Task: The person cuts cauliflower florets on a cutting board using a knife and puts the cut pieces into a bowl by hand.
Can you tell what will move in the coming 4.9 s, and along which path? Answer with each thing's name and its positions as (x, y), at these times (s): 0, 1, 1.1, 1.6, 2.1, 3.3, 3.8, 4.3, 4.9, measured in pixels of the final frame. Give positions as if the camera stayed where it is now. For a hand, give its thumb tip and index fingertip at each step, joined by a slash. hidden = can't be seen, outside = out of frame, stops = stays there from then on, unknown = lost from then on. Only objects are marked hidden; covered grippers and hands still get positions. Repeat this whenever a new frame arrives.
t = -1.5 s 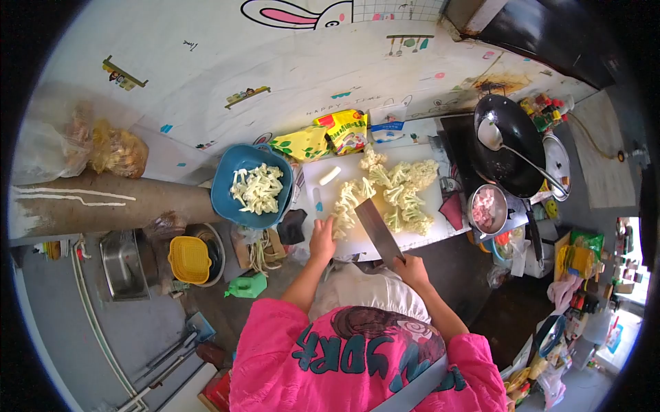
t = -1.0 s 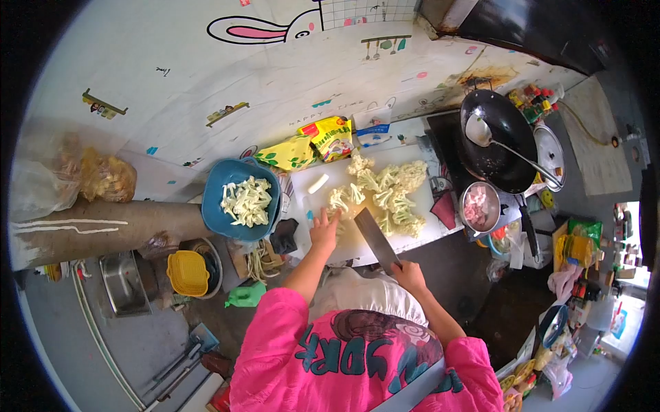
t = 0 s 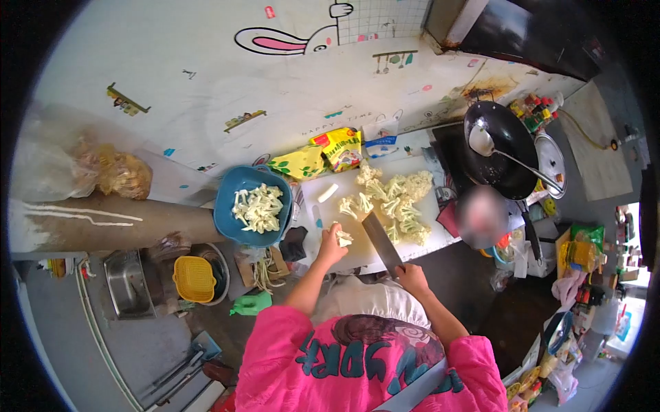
handful of cut cauliflower pieces: (343, 238) (265, 212) hidden hidden hidden hidden hidden hidden hidden
cauliflower floret: (348, 207) (348, 207) (348, 207) (349, 206) (348, 235) (351, 229) (345, 236) stops
left hand: (345, 247)/(340, 227) (276, 212)/(248, 198) (301, 214)/(286, 196) (342, 212)/(343, 199) (345, 238)/(340, 226) (351, 234)/(345, 225) (344, 241)/(339, 232) stops

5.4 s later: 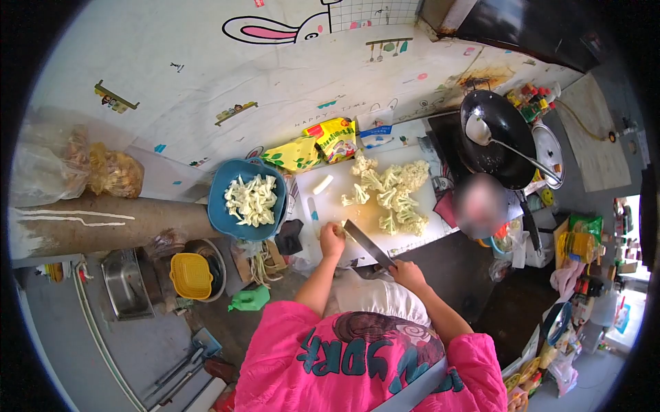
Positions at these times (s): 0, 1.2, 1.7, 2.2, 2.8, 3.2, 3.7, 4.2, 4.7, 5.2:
cleaver knife: (369, 245) (367, 242) (368, 243) (368, 242) (365, 240) (367, 241) (364, 243) (365, 241) (386, 242) (388, 245)
cauliflower floret: (341, 229) (339, 229) (338, 227) (340, 225) (340, 225) (341, 226) (337, 227) (333, 230) (355, 222) (359, 220)
left hand: (342, 231)/(337, 227) (336, 233)/(331, 231) (337, 229)/(332, 226) (340, 227)/(336, 227) (337, 227)/(334, 227) (338, 229)/(336, 227) (337, 231)/(334, 228) (329, 233)/(325, 228) (352, 229)/(350, 211) (357, 227)/(358, 218)
right hand: (391, 267)/(395, 267) (390, 265)/(393, 265) (390, 265)/(396, 265) (390, 264)/(394, 266) (388, 263)/(393, 265) (388, 264)/(393, 266) (384, 265)/(390, 268) (386, 264)/(393, 267) (403, 267)/(406, 270) (406, 269)/(410, 272)

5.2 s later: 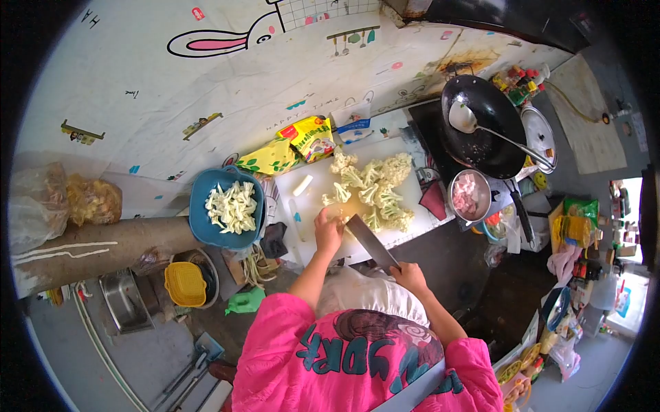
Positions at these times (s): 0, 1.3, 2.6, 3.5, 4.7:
cleaver knife: (372, 244) (357, 232) (367, 239) (352, 233) (370, 239)
cauliflower floret: (341, 219) (285, 216) hidden hidden hidden
cauliflower floret: (341, 193) (341, 193) (341, 193) (341, 193) (325, 200)
small cauliflower piece: (328, 200) (328, 200) (325, 215) (225, 221) hidden
left hand: (340, 226)/(340, 217) (285, 217)/(281, 210) (326, 219)/(325, 209) (237, 219)/(220, 212) (319, 204)/(315, 198)
right hand: (392, 267)/(397, 270) (375, 255)/(381, 257) (386, 262)/(390, 263) (371, 258)/(377, 259) (388, 263)/(392, 264)

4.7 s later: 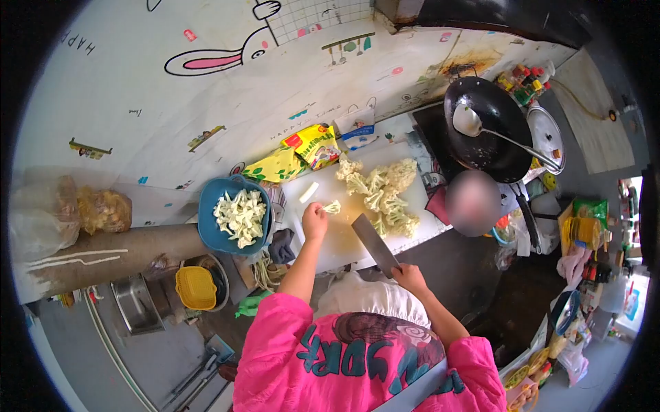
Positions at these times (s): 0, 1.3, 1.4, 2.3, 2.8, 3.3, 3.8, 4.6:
cleaver knife: (375, 245) (367, 247) (366, 248) (362, 244) (362, 244) (360, 246) (356, 242) (354, 250)
cauliflower floret: (331, 207) (334, 225) (336, 227) (333, 227) (331, 227) (333, 226) (333, 225) (332, 230)
left hand: (325, 211)/(321, 205) (331, 230)/(329, 217) (332, 231)/(333, 219) (333, 233)/(330, 225) (330, 234)/(323, 225) (332, 230)/(327, 223) (331, 231)/(327, 222) (326, 238)/(322, 232)
right hand: (393, 269)/(397, 270) (387, 272)/(392, 274) (388, 272)/(392, 273) (383, 267)/(389, 269) (384, 268)/(388, 270) (383, 268)/(388, 269) (379, 264)/(384, 265) (380, 270)/(387, 270)

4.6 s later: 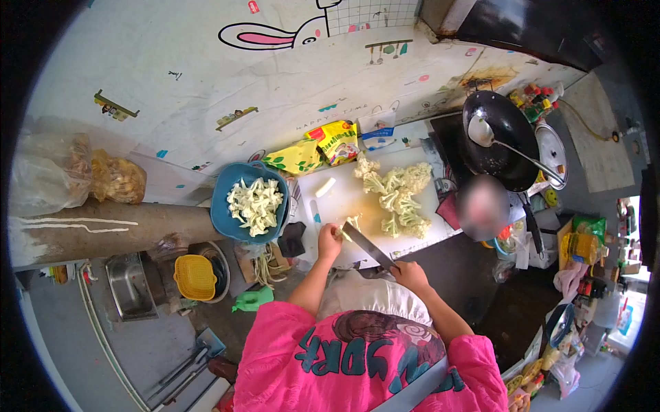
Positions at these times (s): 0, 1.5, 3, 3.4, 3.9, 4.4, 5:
cleaver knife: (368, 246) (369, 248) (373, 245) (368, 250) (369, 249) (386, 240) (394, 243)
left hand: (338, 234)/(336, 228) (332, 240)/(329, 234) (338, 238)/(333, 226) (336, 235)/(334, 230) (335, 236)/(335, 229) (351, 229)/(339, 215) (356, 230)/(354, 219)
right hand: (392, 268)/(399, 268) (391, 269)/(395, 270) (393, 269)/(398, 271) (393, 271)/(397, 272) (392, 269)/(396, 270) (403, 266)/(407, 269) (410, 267)/(414, 269)

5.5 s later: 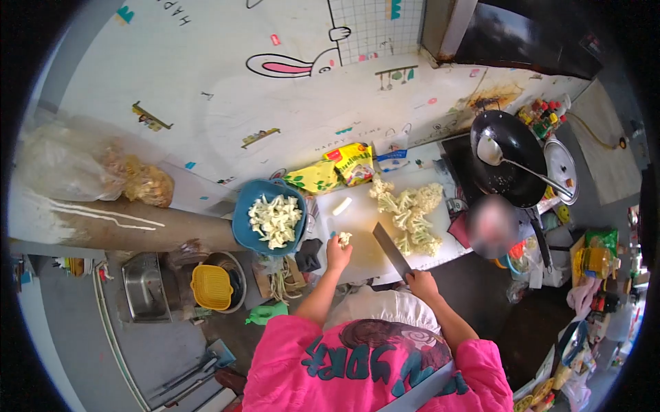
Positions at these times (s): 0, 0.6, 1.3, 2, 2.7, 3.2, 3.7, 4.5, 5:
cauliflower floret: (343, 239) (270, 210) hidden hidden hidden hidden hidden hidden hidden
cauliflower floret: (387, 203) (387, 203) (387, 201) (360, 239) stops
left hand: (348, 245)/(342, 239) (279, 211)/(262, 198) (385, 211)/(390, 200) (359, 242)/(364, 228) (359, 245)/(354, 244) (358, 245)/(353, 244) (360, 245)/(355, 245) (356, 250)/(348, 247) (361, 245)/(357, 235)

